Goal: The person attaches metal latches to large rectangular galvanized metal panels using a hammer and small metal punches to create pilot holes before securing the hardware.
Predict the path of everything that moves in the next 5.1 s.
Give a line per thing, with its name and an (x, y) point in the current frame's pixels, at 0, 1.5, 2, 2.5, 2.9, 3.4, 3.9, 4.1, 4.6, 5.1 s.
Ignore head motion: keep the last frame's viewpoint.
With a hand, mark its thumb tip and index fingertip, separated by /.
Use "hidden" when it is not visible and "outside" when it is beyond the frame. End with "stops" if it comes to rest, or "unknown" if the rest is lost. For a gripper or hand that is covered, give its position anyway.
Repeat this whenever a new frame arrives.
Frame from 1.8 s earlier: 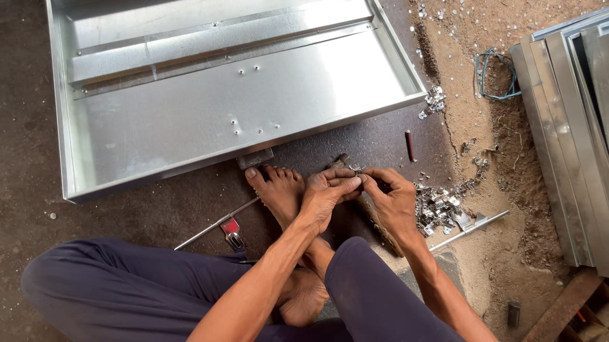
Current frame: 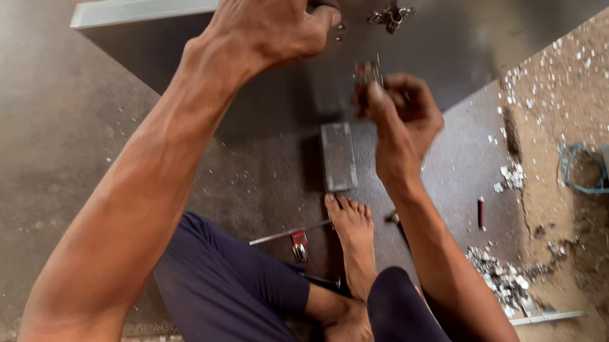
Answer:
galvanized metal panel: (319, 57) (332, 125) (329, 101) (310, 116) (326, 115) (335, 110) (334, 110) (334, 111) (333, 109) (348, 84)
wooden-handled hammer: (402, 233) (402, 233) (402, 233) (397, 231) (405, 218) (378, 194) (364, 210) (511, 301) (404, 240) hidden
rectangular steel block: (338, 157) hidden hidden hidden hidden hidden hidden hidden hidden (324, 178)
left hand: (328, 24)/(314, 15) (320, 214)/(319, 199) (314, 172)/(317, 166) (321, 202)/(314, 190) (322, 199)/(322, 190) (322, 196)/(322, 189) (323, 196)/(321, 187) (323, 199)/(320, 188) (326, 189)/(327, 190) (306, 121)/(323, 122)
right hand: (377, 95)/(382, 85) (355, 178)/(347, 177) (390, 169)/(400, 166) (403, 252)/(422, 241) (409, 267)/(407, 258) (379, 229)/(382, 236) (387, 245)/(390, 246) (413, 259)/(406, 252) (417, 258)/(430, 244) (316, 187)/(326, 158)

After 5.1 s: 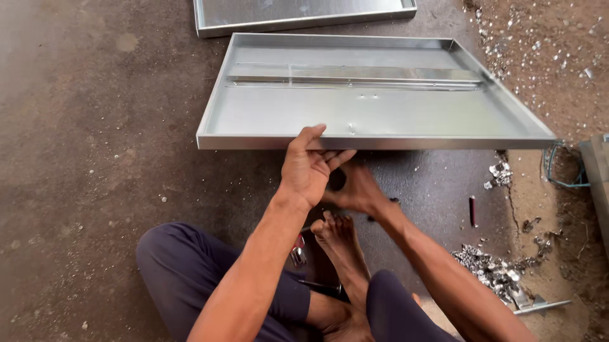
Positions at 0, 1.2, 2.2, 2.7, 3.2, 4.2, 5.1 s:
galvanized metal panel: (357, 92) (333, 96) (338, 93) (352, 96) (299, 23) (368, 95) (353, 133)
wooden-handled hammer: hidden (386, 200) (405, 225) (415, 225) (437, 267) stops
sliding latch bolt with hasp: (299, 245) (299, 245) (299, 245) (299, 245) (299, 245) (259, 221) (293, 152)
left hand: (320, 127)/(333, 128) (257, 157)/(244, 153) (256, 166)/(241, 156) (282, 188)/(290, 135) (315, 73)/(319, 33) (285, 204)/(289, 192) (309, 149)/(309, 147)
right hand: (322, 192)/(331, 164) (408, 244)/(402, 242) (333, 209)/(337, 200) (426, 257)/(440, 249) (377, 237)/(374, 229) (448, 183)/(430, 178) (506, 235)/(505, 237)

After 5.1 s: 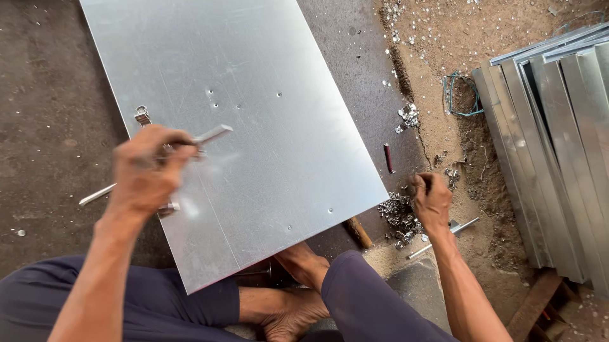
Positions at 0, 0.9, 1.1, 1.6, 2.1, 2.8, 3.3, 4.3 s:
galvanized metal panel: (238, 119) (238, 119) (238, 119) (238, 119) (238, 119) (238, 119) (238, 119) (196, 114)
sliding latch bolt with hasp: (162, 163) (209, 121) (212, 117) (208, 107) (208, 111) (205, 110) (205, 112) (201, 83)
small metal latch staple plate: hidden (161, 160) (161, 160) hidden hidden hidden hidden (152, 128)
left hand: (188, 150)/(187, 147) (253, 116)/(249, 117) (251, 110)/(249, 112) (218, 107)/(217, 105) (224, 109)/(219, 104) (220, 108)/(219, 101) (219, 110)/(223, 106) (157, 187)/(135, 116)
right hand: (414, 178)/(414, 179) (415, 177)/(418, 177) (389, 147)/(393, 146) (246, 75)/(247, 76) (230, 88)/(229, 95) (225, 72)/(231, 72) (233, 110)/(240, 95) (234, 76)/(226, 65)

